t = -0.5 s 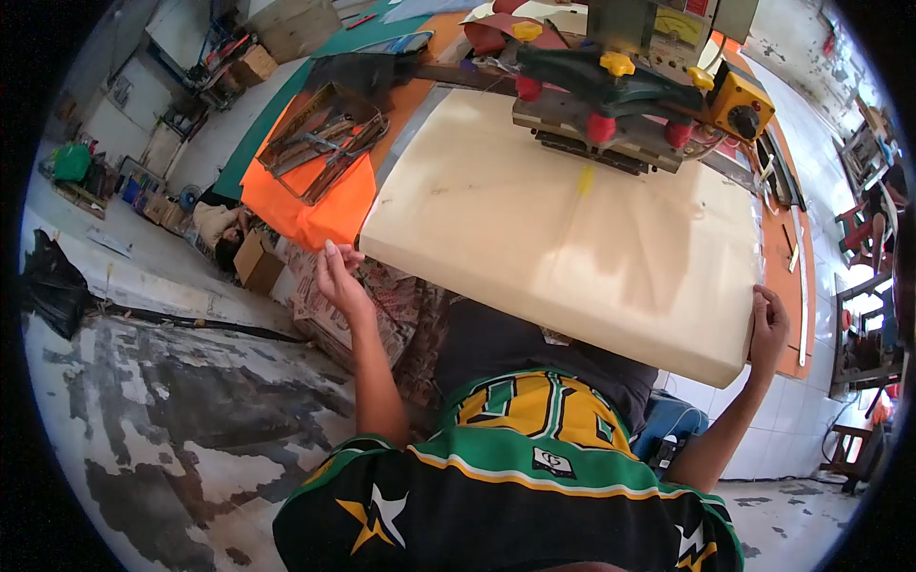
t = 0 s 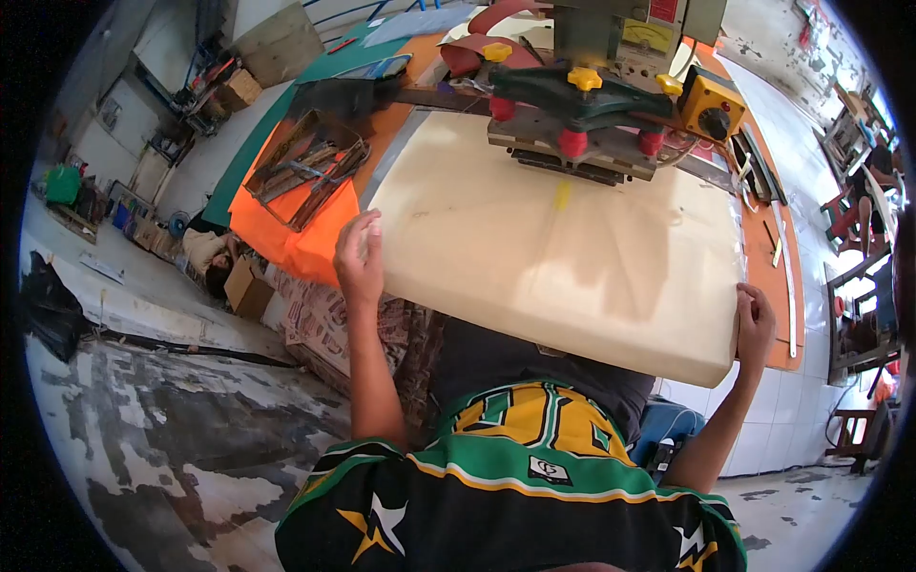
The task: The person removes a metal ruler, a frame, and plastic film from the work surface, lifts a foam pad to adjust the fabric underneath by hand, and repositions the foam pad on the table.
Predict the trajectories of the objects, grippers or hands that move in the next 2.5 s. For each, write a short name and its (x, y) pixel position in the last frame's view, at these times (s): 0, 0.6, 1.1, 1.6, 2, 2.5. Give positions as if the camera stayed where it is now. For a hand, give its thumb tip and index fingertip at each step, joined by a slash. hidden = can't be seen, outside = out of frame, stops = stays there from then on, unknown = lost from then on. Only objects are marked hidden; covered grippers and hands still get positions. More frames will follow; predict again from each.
left hand: (374, 227)/(373, 216) (418, 232)/(414, 213) (418, 231)/(415, 213) (419, 231)/(416, 213) (418, 231)/(415, 213) (369, 123)/(365, 118)

